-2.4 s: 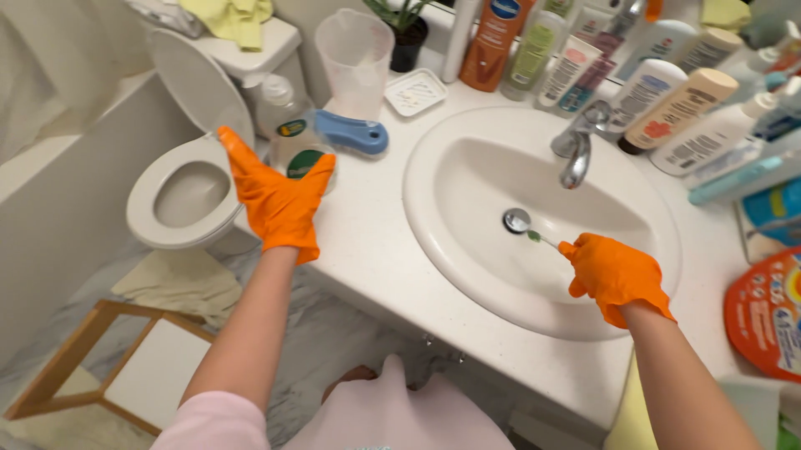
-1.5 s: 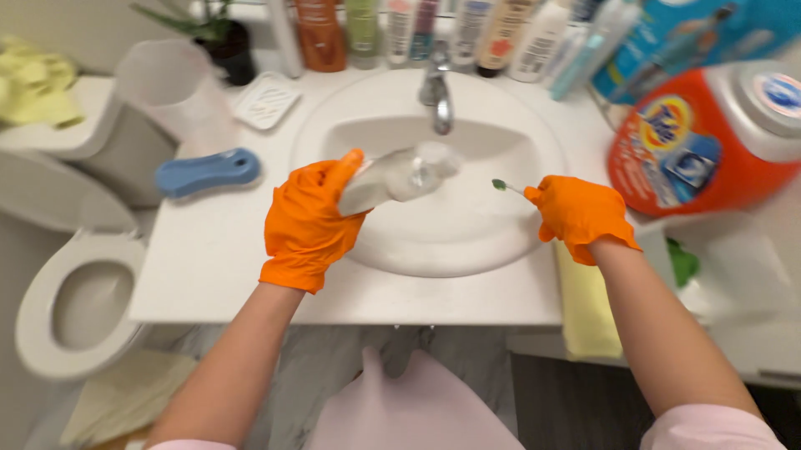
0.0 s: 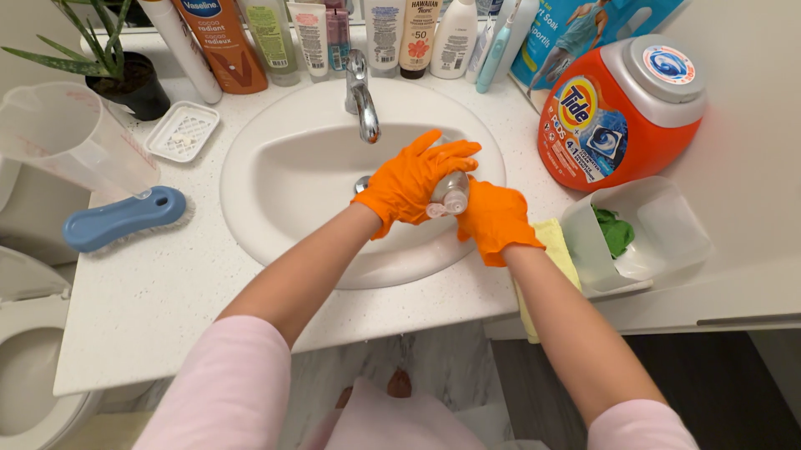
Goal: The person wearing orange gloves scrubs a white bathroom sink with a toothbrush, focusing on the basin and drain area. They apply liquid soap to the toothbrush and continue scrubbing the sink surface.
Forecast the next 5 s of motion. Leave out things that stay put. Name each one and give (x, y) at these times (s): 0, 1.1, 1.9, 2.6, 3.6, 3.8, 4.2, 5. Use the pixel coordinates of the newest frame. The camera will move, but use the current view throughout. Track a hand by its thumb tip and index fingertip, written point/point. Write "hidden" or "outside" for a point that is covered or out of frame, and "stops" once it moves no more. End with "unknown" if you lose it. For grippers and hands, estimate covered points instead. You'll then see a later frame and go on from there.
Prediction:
white toothbrush with green bristles: hidden (501, 199) (503, 202) (471, 192) (450, 187) (413, 239) (445, 213) (415, 235)
clear dish soap bottle: (449, 188) (420, 75) (416, 82) (283, 167) (39, 275) stops
left hand: (438, 211)/(472, 167) (464, 123)/(477, 118) (464, 126)/(478, 126) (322, 166)/(267, 101) (98, 274)/outside (106, 276)/(0, 258) (103, 305)/outside (294, 218)/(277, 192)
right hand: (463, 233)/(466, 196) (539, 242)/(530, 212) (536, 237)/(531, 216) (498, 211)/(497, 192) (460, 227)/(447, 212) (441, 225)/(448, 222) (456, 219)/(465, 212) (443, 239)/(437, 227)

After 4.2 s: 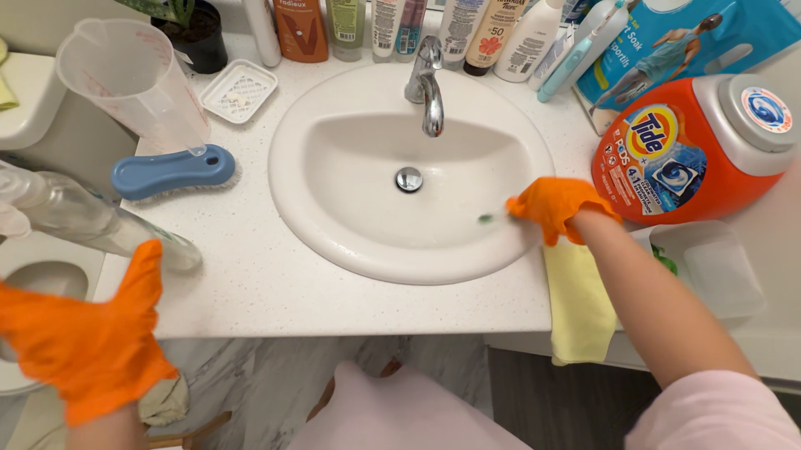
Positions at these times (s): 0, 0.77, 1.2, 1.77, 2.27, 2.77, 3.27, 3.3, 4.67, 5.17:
white toothbrush with green bristles: (497, 216) (462, 234) (463, 228) (497, 193) (464, 225) (513, 185) (529, 194) (534, 185) (514, 203) (525, 165)
left hand: (167, 259)/(16, 236) (354, 197)/(338, 167) (370, 199)/(332, 149) (370, 193)/(325, 147) (367, 188)/(323, 143) (364, 190)/(322, 147) (360, 186)/(321, 146) stops
right hand: (510, 224)/(517, 219) (492, 242)/(486, 229) (507, 245)/(471, 231) (520, 222)/(508, 207) (494, 220)/(490, 212) (551, 210)/(530, 195) (581, 231)/(530, 206) (584, 231)/(538, 204) (548, 201)/(552, 193) (579, 171)/(549, 151)

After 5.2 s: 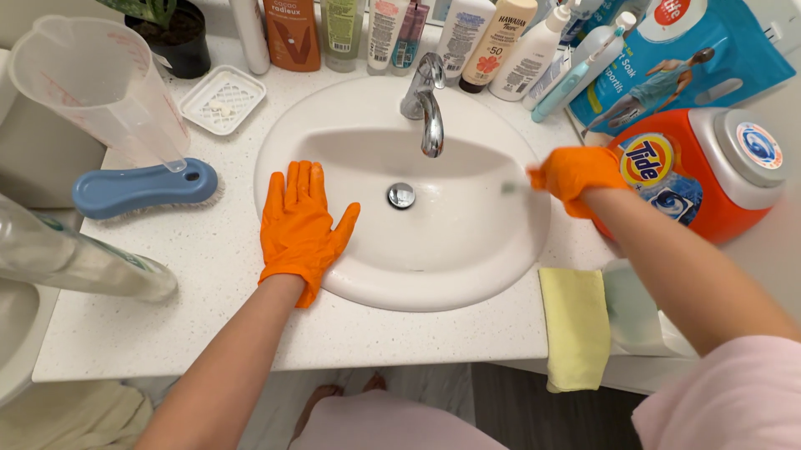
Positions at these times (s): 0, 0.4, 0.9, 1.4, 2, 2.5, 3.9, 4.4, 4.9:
white toothbrush with green bristles: (519, 189) (527, 180) (524, 201) (514, 192) (518, 175) (514, 219) (531, 198) (527, 210) (520, 194)
right hand: (574, 198)/(543, 175) (568, 192)/(558, 177) (574, 209)/(552, 199) (559, 215)/(538, 193) (557, 202)/(545, 186) (556, 233)/(543, 208) (565, 232)/(556, 212) (564, 217)/(556, 201) (586, 203)/(554, 193)

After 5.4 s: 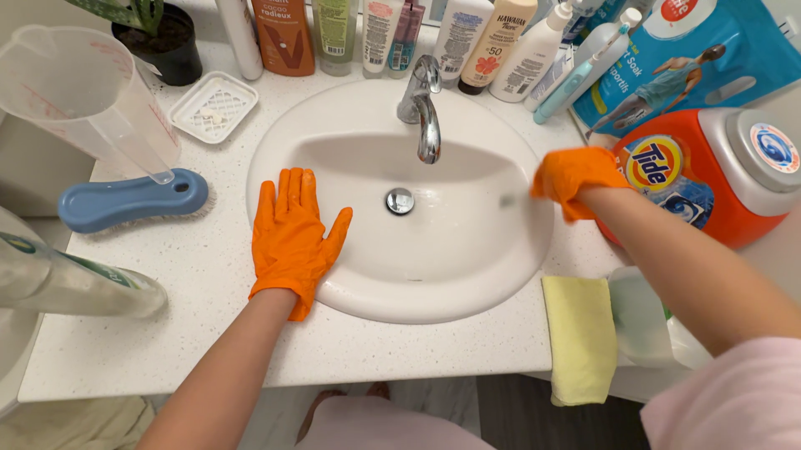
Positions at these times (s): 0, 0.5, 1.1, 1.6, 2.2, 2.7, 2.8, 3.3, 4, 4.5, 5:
white toothbrush with green bristles: (518, 198) (519, 224) (524, 236) (505, 258) (483, 256) (482, 208) (435, 256) (483, 198) (469, 240) (460, 245) (467, 247)
right hand: (564, 195)/(543, 182) (548, 217)/(545, 203) (581, 291)/(546, 261) (568, 283)/(542, 257) (534, 264)/(518, 245) (489, 239)/(494, 229) (461, 269)/(467, 260) (492, 240)/(498, 229) (520, 247)/(497, 228) (497, 245)/(497, 232) (524, 255)/(486, 235)

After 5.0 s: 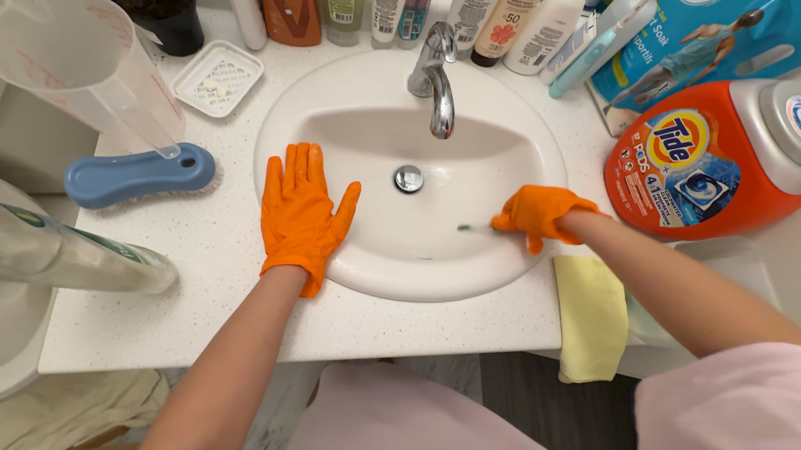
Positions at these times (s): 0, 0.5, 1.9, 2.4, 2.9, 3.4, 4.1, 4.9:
white toothbrush with green bristles: (478, 228) (514, 161) (518, 153) (519, 162) (525, 156) (527, 159) (521, 155) (458, 159)
right hand: (537, 237)/(497, 216) (547, 201)/(535, 178) (543, 190)/(544, 175) (559, 207)/(541, 178) (567, 203)/(547, 177) (561, 174)/(557, 161) (561, 170)/(548, 153) (505, 181)/(493, 164)

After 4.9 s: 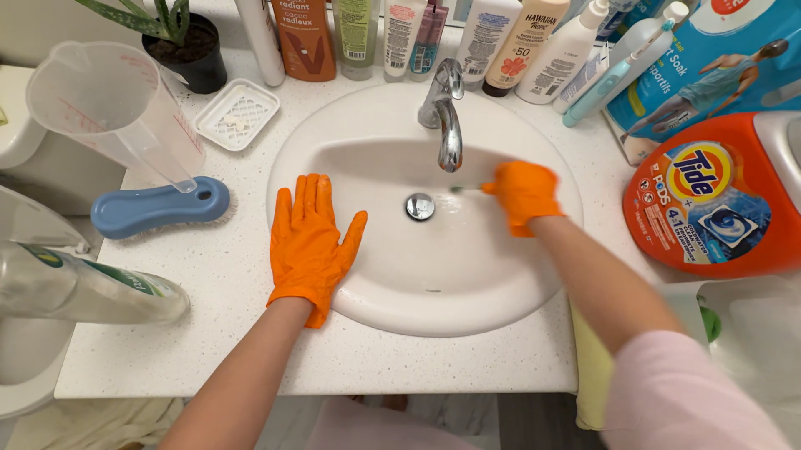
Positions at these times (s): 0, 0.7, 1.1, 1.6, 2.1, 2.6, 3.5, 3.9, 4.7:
white toothbrush with green bristles: (468, 189) (444, 201) (448, 222) (446, 198) (435, 191) (428, 189) (450, 214) (457, 203) (455, 210)
right hand: (516, 212)/(504, 194) (480, 239)/(472, 210) (466, 225)/(484, 227) (494, 227)/(489, 206) (484, 216)/(466, 196) (447, 191)/(462, 190) (480, 234)/(478, 228) (480, 241)/(484, 235) (500, 249)/(473, 221)

